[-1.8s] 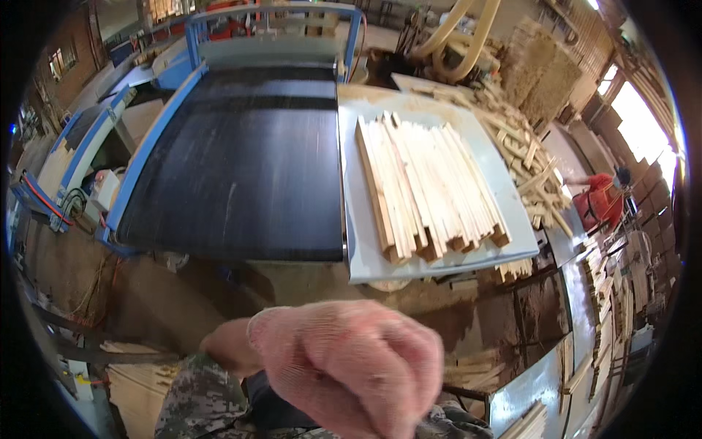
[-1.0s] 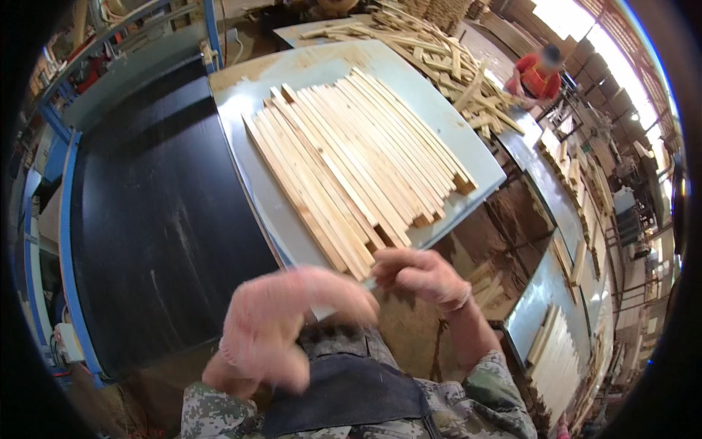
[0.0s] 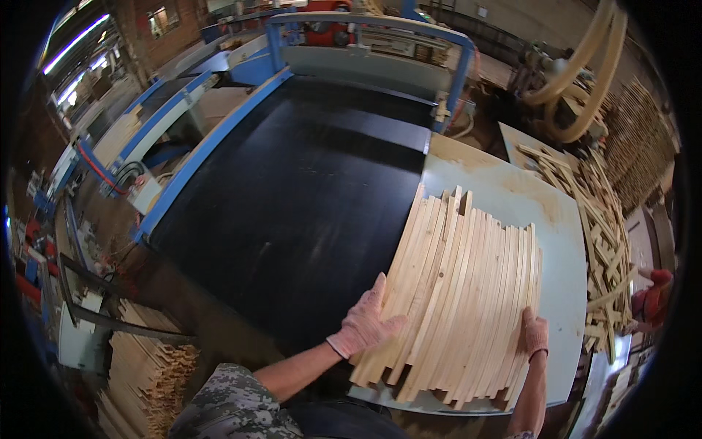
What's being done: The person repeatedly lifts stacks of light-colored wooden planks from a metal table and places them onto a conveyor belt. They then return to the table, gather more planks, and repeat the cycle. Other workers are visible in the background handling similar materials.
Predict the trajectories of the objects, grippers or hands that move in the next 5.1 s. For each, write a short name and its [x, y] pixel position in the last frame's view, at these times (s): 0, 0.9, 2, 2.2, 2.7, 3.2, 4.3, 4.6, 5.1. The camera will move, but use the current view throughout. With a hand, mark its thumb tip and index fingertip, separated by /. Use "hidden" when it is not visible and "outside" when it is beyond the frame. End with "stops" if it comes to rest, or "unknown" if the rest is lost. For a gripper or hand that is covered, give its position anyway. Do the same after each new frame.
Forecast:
wide stack of light wooden planks: [461, 302] [480, 264] hidden hidden hidden hidden hidden hidden hidden
left hand: [403, 320]/[377, 276] [403, 261]/[384, 249] [540, 377]/[535, 378] [522, 378]/[520, 378] [570, 393]/[570, 391] outside/[558, 434] [572, 426]/[575, 419] [574, 423]/[578, 411] [573, 423]/[568, 422]
right hand: [529, 309]/[527, 325] [512, 281]/[509, 283] outside outside outside unknown

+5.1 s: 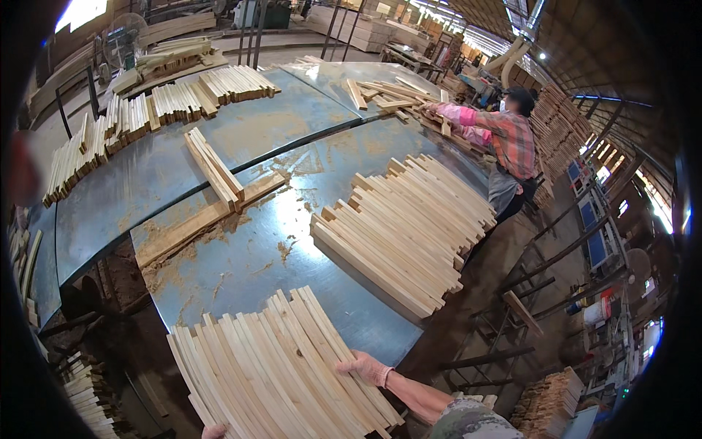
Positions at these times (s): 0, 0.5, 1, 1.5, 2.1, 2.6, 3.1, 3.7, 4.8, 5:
wide stack of light wooden planks: [274, 373] [248, 397] hidden hidden hidden hidden hidden hidden hidden hidden
left hand: [224, 425]/[228, 419] outside unknown
right hand: [337, 365]/[336, 360] [336, 378]/[324, 367] [209, 438]/[199, 427] unknown

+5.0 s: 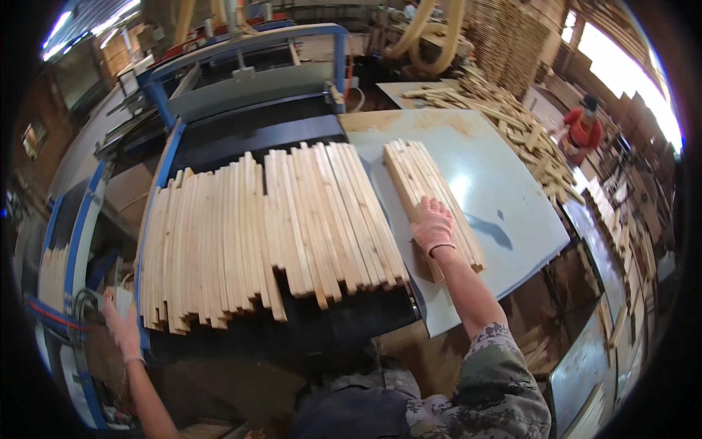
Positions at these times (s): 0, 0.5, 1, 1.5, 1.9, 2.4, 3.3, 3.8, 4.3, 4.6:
narrow bundle of wooden planks: [430, 206] [445, 217] [445, 217] hidden hidden hidden hidden hidden hidden hidden
left hand: [127, 305]/[108, 293] [435, 378]/[436, 376] [463, 330]/[455, 328] [468, 320]/[452, 322] [551, 287]/[548, 291] [547, 278]/[543, 279] [615, 238]/[610, 230] [617, 236]/[613, 231] [619, 247]/[615, 241] [616, 249]/[612, 244]
right hand: [418, 224]/[427, 199] [439, 352]/[443, 332] [477, 407]/[471, 413] [503, 387]/[500, 389] [553, 354]/[555, 357] [587, 315]/[585, 319] [620, 271]/[623, 279] [620, 266]/[625, 273] [621, 256]/[622, 259] [620, 256]/[623, 257]

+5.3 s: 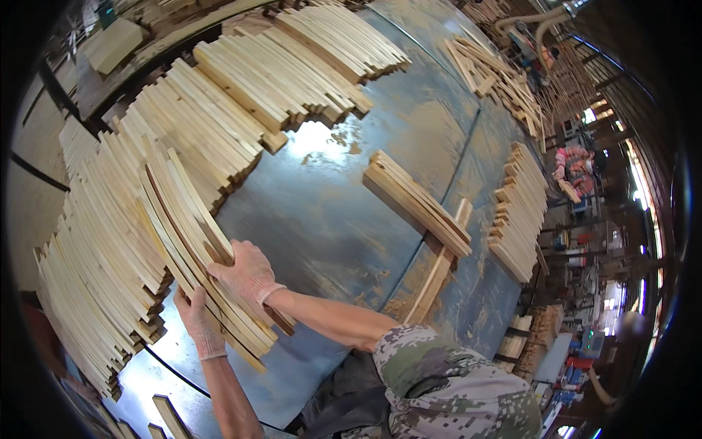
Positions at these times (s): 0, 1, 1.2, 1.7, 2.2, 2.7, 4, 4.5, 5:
small bunch of loose wooden slats: [203, 247] [362, 228] [400, 250] [410, 233] [410, 235] [404, 239] [389, 226] stops
wide stack of light wooden planks: [121, 214] [121, 214] [121, 214] [121, 214] [121, 214] [121, 214] [121, 214] [123, 229] [129, 224]
left hand: [198, 288]/[187, 276] [378, 307]/[355, 280] [408, 288]/[388, 268] [400, 244]/[402, 245] [396, 246]/[396, 263] [401, 243]/[396, 256] [159, 329]/[147, 339] [157, 320]/[147, 331] [160, 322]/[138, 330]
right hand: [214, 267]/[233, 250] [382, 300]/[399, 244] [419, 274]/[425, 242] [404, 227]/[412, 217] [402, 229]/[408, 212] [428, 206]/[433, 203] [208, 259]/[207, 214] [202, 242]/[198, 203] [210, 230]/[216, 189]

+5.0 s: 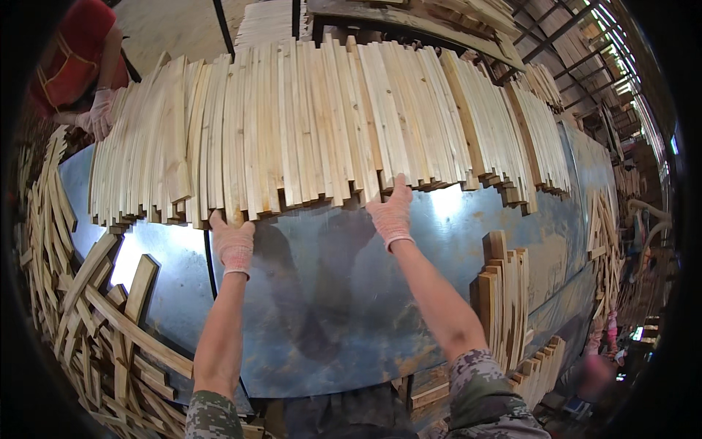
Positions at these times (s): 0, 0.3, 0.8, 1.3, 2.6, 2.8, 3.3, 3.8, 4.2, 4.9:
wide stack of light wooden planks: [302, 126] [286, 131] [301, 180] [317, 312] [314, 378] [293, 431] hidden hidden hidden hidden
left hand: [244, 225]/[212, 211] [248, 224]/[224, 217] [249, 287]/[227, 271] [267, 412]/[253, 406] [263, 395]/[258, 367] [259, 437]/[245, 410] outside unknown
right hand: [373, 200]/[405, 175] [376, 203]/[406, 174] [382, 268]/[408, 240] [407, 389]/[418, 367] [419, 345]/[410, 327] [406, 364]/[390, 348] outside outside outside outside

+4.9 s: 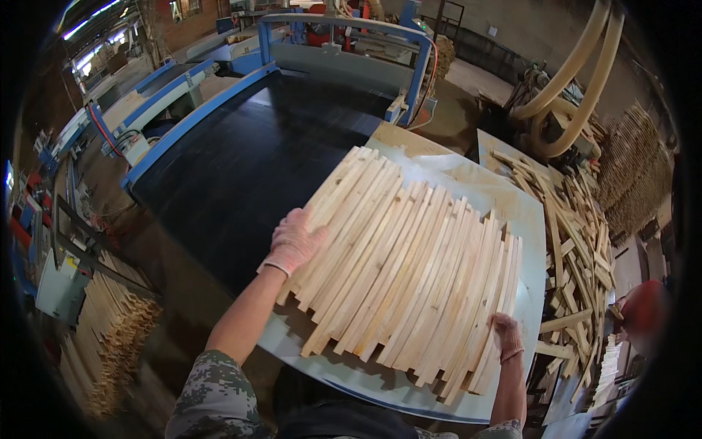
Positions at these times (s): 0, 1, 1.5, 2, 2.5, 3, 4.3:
narrow bundle of wooden planks: [335, 214] [191, 141] [198, 138] hidden hidden hidden hidden
wide stack of light wooden planks: [422, 280] [211, 155] [237, 168] [260, 210] hidden hidden hidden
left hand: [326, 232]/[308, 208] [186, 152]/[176, 143] [214, 147]/[214, 135] [334, 337]/[352, 338] [317, 364]/[311, 361] [399, 417]/[395, 413] outside
right hand: [498, 319]/[494, 326] [271, 188]/[283, 188] [251, 206]/[274, 209] [307, 403]/[301, 400] outside/[265, 437] outside outside

